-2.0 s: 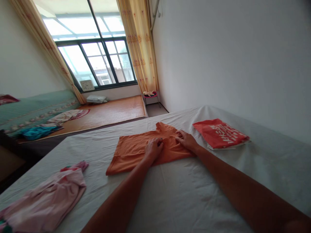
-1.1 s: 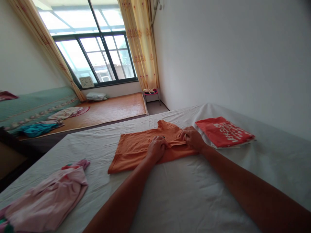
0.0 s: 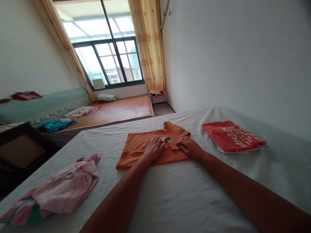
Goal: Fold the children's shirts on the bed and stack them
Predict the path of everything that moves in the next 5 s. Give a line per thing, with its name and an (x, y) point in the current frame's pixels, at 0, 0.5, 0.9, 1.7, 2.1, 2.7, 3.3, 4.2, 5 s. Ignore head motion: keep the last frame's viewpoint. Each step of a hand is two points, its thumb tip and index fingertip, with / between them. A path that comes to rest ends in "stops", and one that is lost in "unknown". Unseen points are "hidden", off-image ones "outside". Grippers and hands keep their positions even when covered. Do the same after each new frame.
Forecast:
left hand: (164, 144)/(163, 139) (131, 140)/(130, 135) (130, 137)/(129, 132) (124, 145)/(128, 143) (125, 147)/(128, 144) (125, 151)/(129, 150) (125, 152)/(129, 151) (179, 152)/(177, 143) (169, 147)/(170, 146)
right hand: (179, 146)/(176, 146) (178, 146)/(175, 146) (176, 126)/(175, 125) (183, 137)/(181, 136) (185, 141)/(179, 140) (182, 145)/(180, 147) (186, 144)/(182, 142) (183, 136)/(184, 141) (186, 141)/(187, 145)

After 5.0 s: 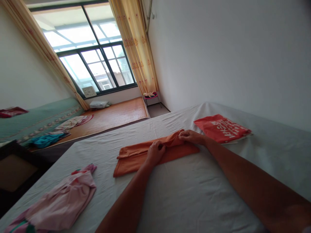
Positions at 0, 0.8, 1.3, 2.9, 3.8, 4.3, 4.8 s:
orange children's T-shirt: (151, 151) (147, 154) (146, 154) (155, 153) (166, 150) (183, 148) (176, 147)
left hand: (164, 147)/(165, 147) (166, 147)/(169, 142) (167, 147)/(169, 144) (132, 153)/(131, 148) (137, 147)/(137, 147) (184, 136)/(184, 134) (169, 154)/(168, 144)
right hand: (179, 140)/(181, 142) (172, 143)/(166, 142) (172, 143)/(170, 144) (168, 150)/(165, 142) (191, 126)/(187, 124) (181, 129)/(182, 132) (179, 137)/(182, 130)

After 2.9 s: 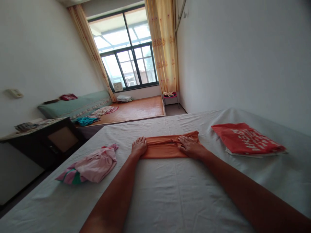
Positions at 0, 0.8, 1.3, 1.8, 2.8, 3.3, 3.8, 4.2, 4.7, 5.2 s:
orange children's T-shirt: (166, 146) (181, 147) (210, 147) (193, 145) (210, 140) (220, 137) stops
light pink children's T-shirt: (96, 164) (96, 164) (96, 164) (96, 164) (96, 164) (96, 164) (101, 168) (137, 146) (162, 146) (168, 149)
left hand: (146, 142)/(146, 138) (152, 138)/(151, 137) (198, 137)/(198, 135) (179, 150)/(179, 141) (172, 146)/(172, 140) (168, 157)/(172, 151) (102, 157)/(106, 155) (146, 131)/(150, 133) (148, 142)/(150, 142) (139, 145)/(143, 149)
right hand: (179, 147)/(178, 139) (207, 128)/(203, 126) (195, 130)/(195, 133) (192, 137)/(196, 132) unknown

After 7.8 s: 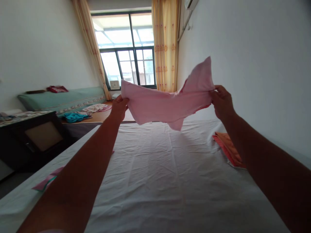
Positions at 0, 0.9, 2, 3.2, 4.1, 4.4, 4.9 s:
light pink children's T-shirt: (168, 105) (167, 157) (165, 153) (166, 144) (168, 150) stops
left hand: (137, 105)/(138, 105) (154, 162)/(157, 153) (137, 173)/(145, 173) (139, 151)/(141, 146) (141, 158)/(144, 147) (141, 156)/(143, 145) (154, 165)/(158, 156)
right hand: (209, 92)/(208, 92) (183, 154)/(179, 148) (208, 177)/(197, 174) (198, 148)/(195, 148) (194, 147)/(191, 147) (195, 147)/(190, 144) (184, 160)/(178, 151)

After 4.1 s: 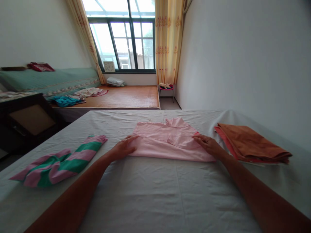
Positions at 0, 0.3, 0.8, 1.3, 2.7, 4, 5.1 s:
left hand: (136, 148)/(139, 137) (136, 146)/(139, 135) (150, 157)/(155, 147) (159, 141)/(160, 140) (171, 138)/(177, 139) (147, 128)/(146, 124) (135, 125)/(138, 125)
right hand: (195, 139)/(191, 138) (196, 139)/(191, 135) (184, 152)/(177, 143) (194, 135)/(195, 133) (197, 141)/(191, 142) (187, 147)/(184, 144) (186, 126)/(185, 125)

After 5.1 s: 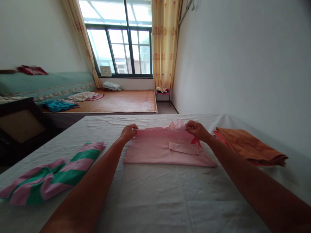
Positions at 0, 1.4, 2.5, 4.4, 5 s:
light pink children's T-shirt: (163, 145) (170, 150) (168, 150) (164, 150) (192, 151)
left hand: (135, 131)/(138, 131) (168, 148)/(171, 149) (166, 140)/(167, 139) (137, 142)/(135, 143) (193, 138)/(191, 137)
right hand: (187, 131)/(186, 130) (192, 148)/(193, 152) (195, 143)/(194, 141) (187, 152)/(181, 145) (214, 133)/(208, 131)

